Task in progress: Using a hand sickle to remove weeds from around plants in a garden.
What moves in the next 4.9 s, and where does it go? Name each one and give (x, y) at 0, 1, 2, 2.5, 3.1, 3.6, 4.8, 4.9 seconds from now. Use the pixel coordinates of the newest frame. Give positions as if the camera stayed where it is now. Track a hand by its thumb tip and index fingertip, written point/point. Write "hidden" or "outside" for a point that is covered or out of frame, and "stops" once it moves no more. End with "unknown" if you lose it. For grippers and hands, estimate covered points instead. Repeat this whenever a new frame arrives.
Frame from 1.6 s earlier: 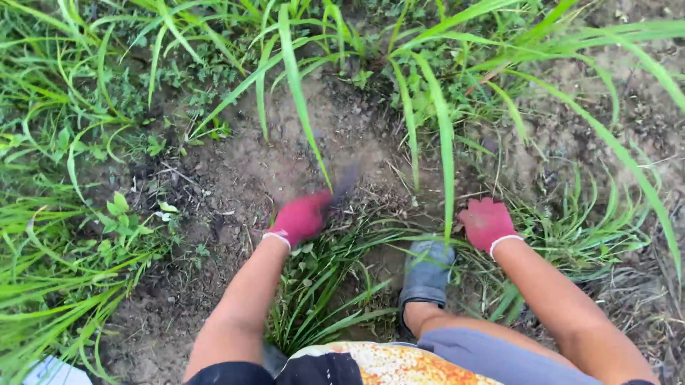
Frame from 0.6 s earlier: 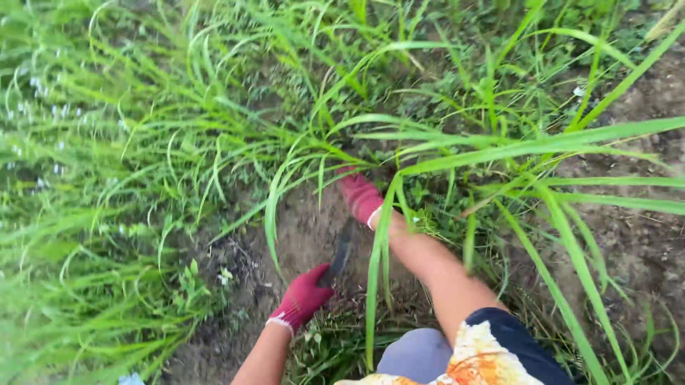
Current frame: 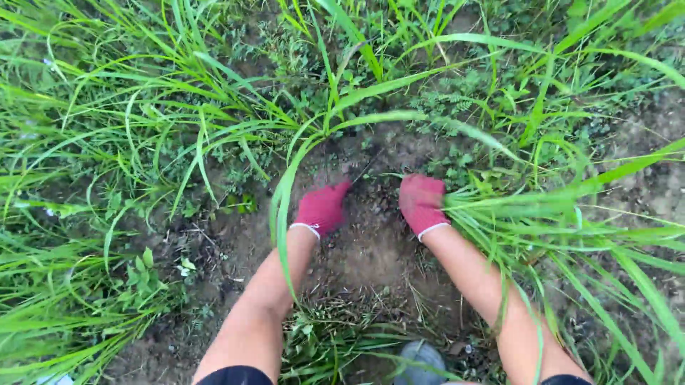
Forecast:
hand sickle with dark blade: (362, 173) (359, 213) (385, 196) (360, 158) (407, 200) (352, 160) (403, 233) (402, 181)
clump of tall long-bladed grass: (514, 205) (555, 203) stops
left hand: (339, 201)/(346, 172) (344, 218)/(338, 189) (360, 210)/(363, 184) (357, 203)/(356, 170) (372, 223)/(387, 196) (358, 208)/(349, 178) (368, 244)/(389, 222) (379, 222)/(379, 194)
right hand: (411, 185)/(414, 183) (442, 228)/(443, 225) (437, 261)/(438, 253) (443, 265)/(441, 255) (444, 270)/(440, 258) (446, 279)/(440, 265) (445, 236)/(446, 236) (445, 238)/(447, 239)

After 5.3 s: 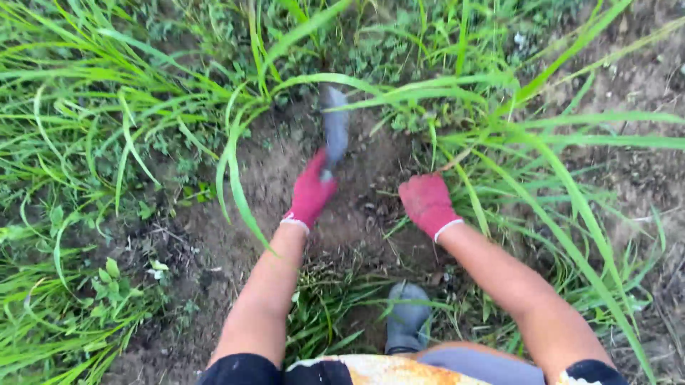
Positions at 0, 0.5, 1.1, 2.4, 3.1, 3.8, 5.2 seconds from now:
hand sickle with dark blade: (336, 130) (370, 200) (308, 121) (387, 124) (401, 153) (363, 149) (365, 100)
clump of tall long-bladed grass: (492, 128) (492, 128) (492, 128) (492, 128) (478, 121) (474, 133) (474, 130)
left hand: (339, 192)/(340, 169) (342, 217)/(353, 192) (342, 170)/(329, 145) (375, 176)/(373, 140) (372, 182)/(389, 158) (352, 190)/(347, 162) (357, 150)/(347, 117)
right hand: (409, 199)/(412, 201) (416, 194)/(416, 191) (424, 203)/(426, 203) (429, 180)/(432, 177) (418, 189)/(420, 191) (424, 196)/(431, 203) (408, 139)/(413, 135)

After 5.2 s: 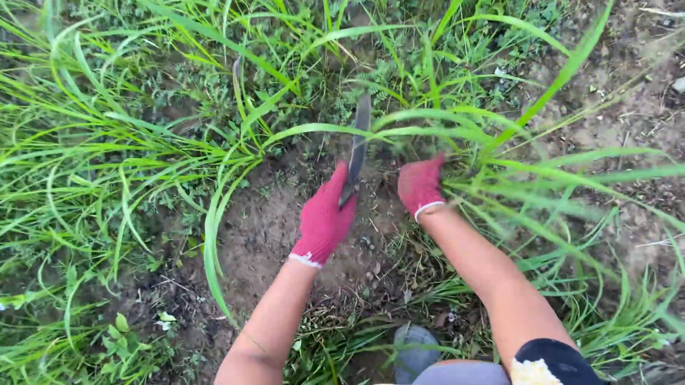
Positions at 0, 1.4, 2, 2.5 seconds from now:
hand sickle with dark blade: (359, 144) (381, 221) (462, 47) (449, 83)
clump of tall long-bladed grass: (482, 163) (485, 157) (530, 188) (546, 207)
left hand: (354, 196)/(341, 163) (374, 240)/(376, 208) (425, 119)/(428, 68) (419, 124)/(426, 94)
right hand: (412, 174)/(417, 169) (403, 184)/(405, 171) (441, 139)/(440, 145) (456, 156)/(454, 162)

